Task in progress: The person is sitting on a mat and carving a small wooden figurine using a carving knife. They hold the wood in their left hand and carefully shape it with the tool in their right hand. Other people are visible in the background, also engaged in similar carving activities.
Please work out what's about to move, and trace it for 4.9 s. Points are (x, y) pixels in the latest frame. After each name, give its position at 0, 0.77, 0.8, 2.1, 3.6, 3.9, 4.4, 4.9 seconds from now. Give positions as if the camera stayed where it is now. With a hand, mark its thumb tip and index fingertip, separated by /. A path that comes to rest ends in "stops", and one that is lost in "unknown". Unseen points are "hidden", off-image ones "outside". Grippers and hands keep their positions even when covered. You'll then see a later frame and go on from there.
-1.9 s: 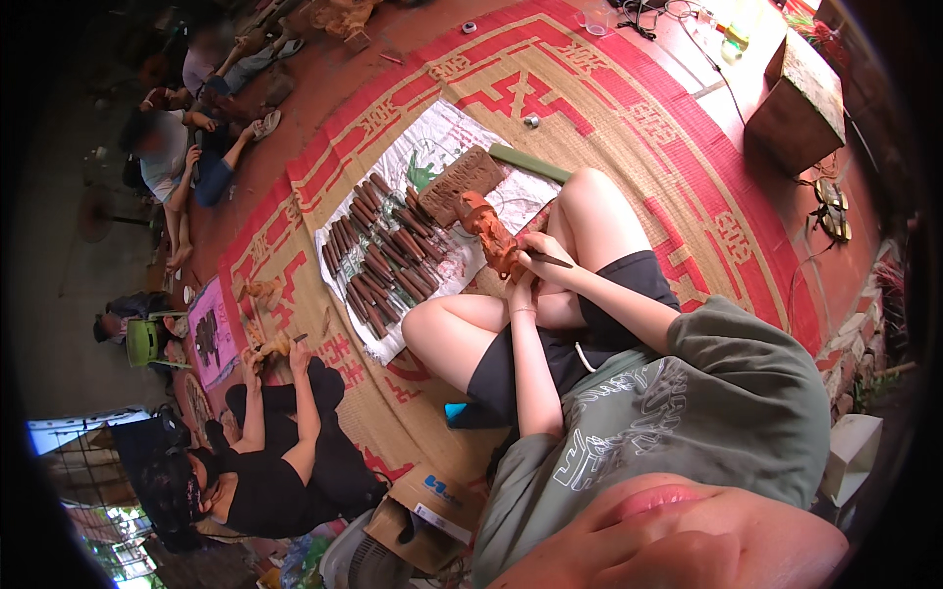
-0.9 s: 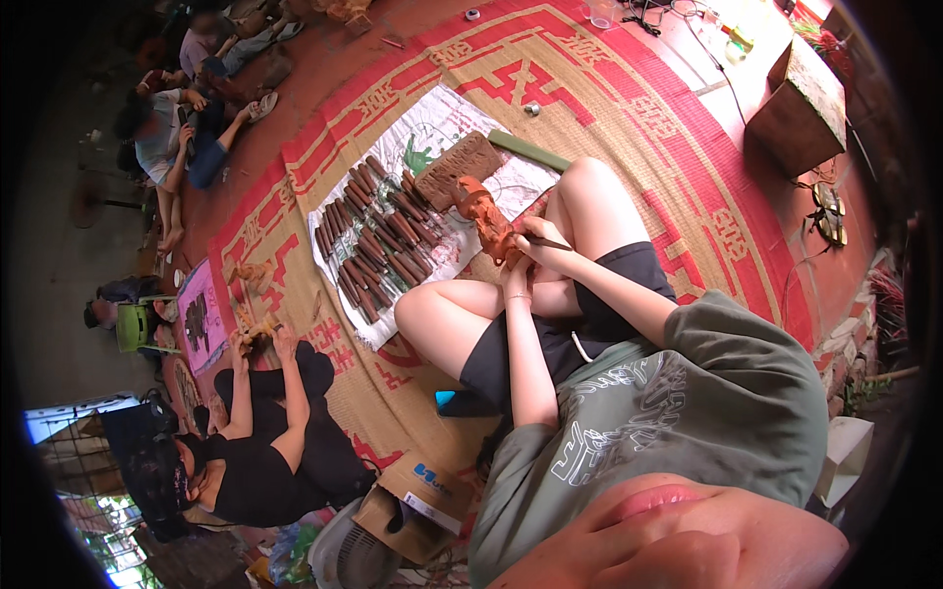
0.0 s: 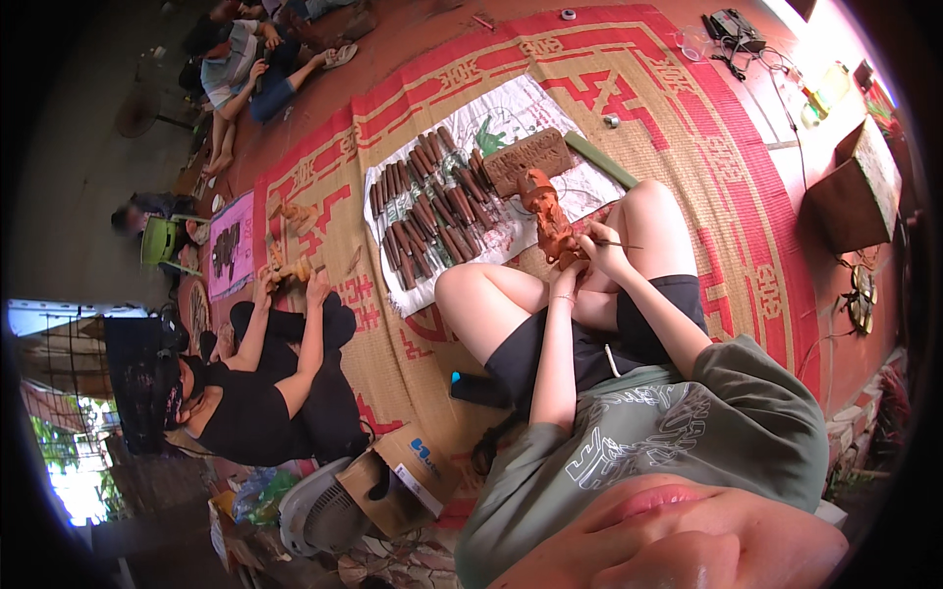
dark metal carving knife: (610, 243) (604, 255) (597, 249) (628, 243) (617, 245) (611, 253) (598, 259) (597, 260)

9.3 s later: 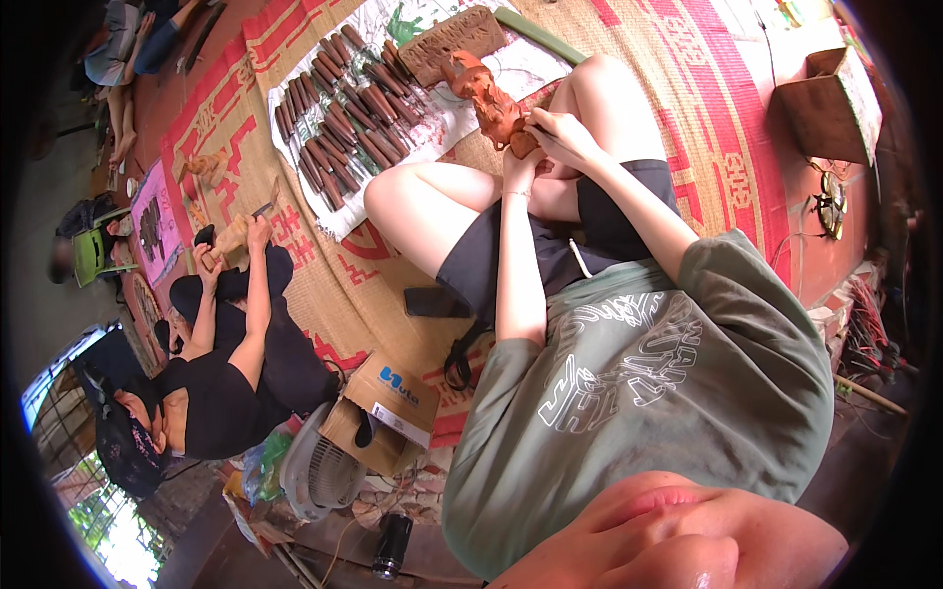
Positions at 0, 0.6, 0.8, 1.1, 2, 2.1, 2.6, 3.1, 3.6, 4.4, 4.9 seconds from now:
dark metal carving knife: (545, 133) (569, 126) (567, 122) (563, 127) (537, 129) (537, 135) (532, 137) (578, 117) (564, 130) (568, 124) (566, 121)
left hand: (544, 148)/(539, 142) (543, 147)/(540, 142) (544, 148)/(541, 142) (545, 147)/(540, 143) (542, 148)/(533, 140) (543, 147)/(534, 139) (540, 145)/(533, 142) (513, 131)/(526, 136) (495, 130)/(516, 133) (534, 138)/(535, 138) (539, 137)/(536, 137)
right hand: (529, 131)/(534, 128) (535, 124)/(538, 121) (535, 121)/(537, 118) (530, 127)/(532, 122) (524, 130)/(527, 126) (525, 135)/(528, 130) (523, 138)/(525, 133) (544, 118)/(548, 119) (538, 133)/(541, 132) stops

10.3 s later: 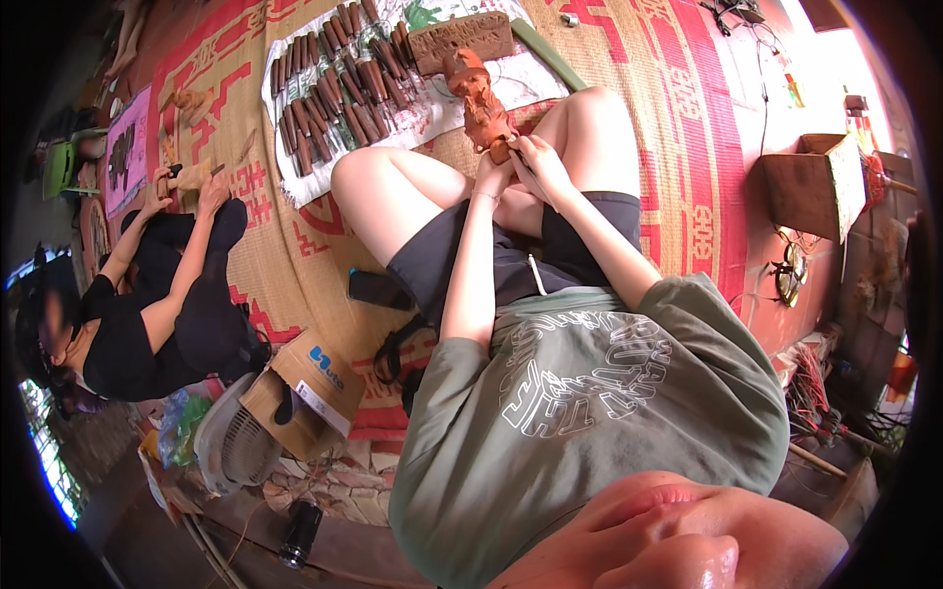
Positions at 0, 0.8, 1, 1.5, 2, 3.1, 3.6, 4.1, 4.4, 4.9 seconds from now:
reddish-brown wooden figurine: (482, 105) (479, 103) (479, 104) (481, 103) (480, 103) (482, 104) (484, 105) (491, 104) (489, 104) (456, 108)
dark metal carving knife: (525, 162) (531, 155) (523, 162) (527, 160) (523, 163) (526, 155) (526, 157) (533, 175) (529, 156) (584, 128)
left hand: (522, 152)/(518, 148) (519, 151)/(517, 149) (519, 150)/(516, 146) (520, 150)/(518, 147) (521, 152)/(518, 148) (521, 153)/(517, 150) (523, 155)/(519, 156) (527, 158)/(521, 166) (527, 159)/(519, 163) (472, 140)/(485, 142)
right hand: (513, 150)/(515, 144) (519, 146)/(517, 138) (515, 152)/(513, 144) (517, 149)/(516, 143) (513, 154)/(513, 146) (516, 147)/(517, 141) (516, 152)/(512, 143) (515, 155)/(511, 146) (515, 153)/(512, 146) (552, 115)/(547, 112)

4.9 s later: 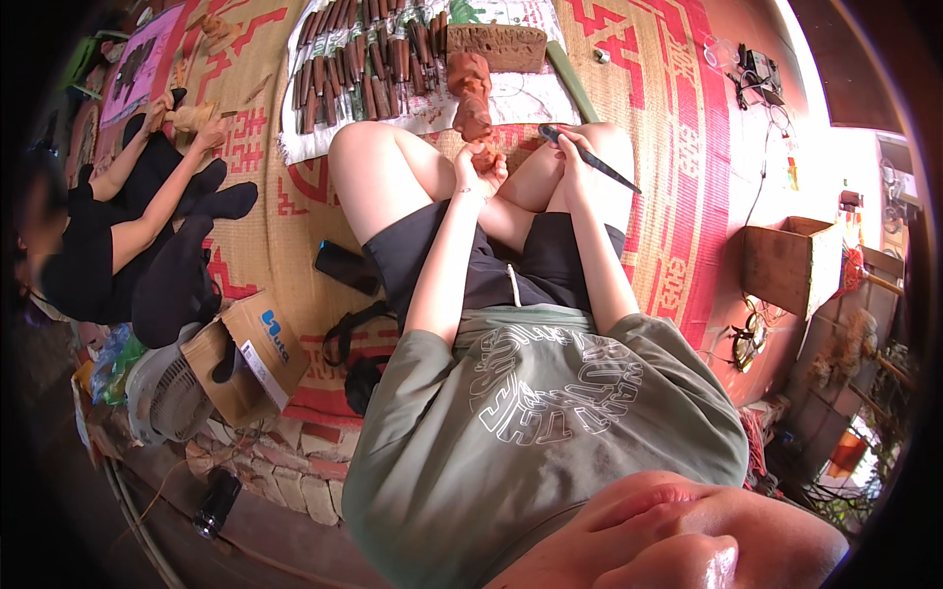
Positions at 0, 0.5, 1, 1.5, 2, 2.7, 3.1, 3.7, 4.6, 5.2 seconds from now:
reddish-brown wooden figurine: (473, 107) (478, 108) (464, 107) (465, 107) (488, 116) (505, 110) (506, 111) (519, 112) (506, 103) (495, 109)
dark metal carving knife: (589, 158) (592, 158) (585, 157) (583, 156) (583, 156) (581, 157) (577, 157) (579, 156) (580, 144) (569, 150)
left hand: (480, 142)/(491, 147) (492, 143)/(504, 150) (481, 151)/(483, 154) (483, 156)/(493, 151) (507, 153)/(510, 164) (522, 173)/(495, 165) (518, 168)/(500, 162) (533, 160)/(531, 167) (523, 139)/(526, 155) (517, 145)/(523, 147)
right hand: (563, 138)/(559, 135) (564, 137)/(560, 134) (555, 137)/(553, 135) (554, 138)/(550, 133) (552, 139)/(548, 134) (549, 141)/(545, 136) (543, 141)/(542, 138) (555, 140)/(555, 146) (557, 125)/(557, 134) (538, 135)/(537, 140)

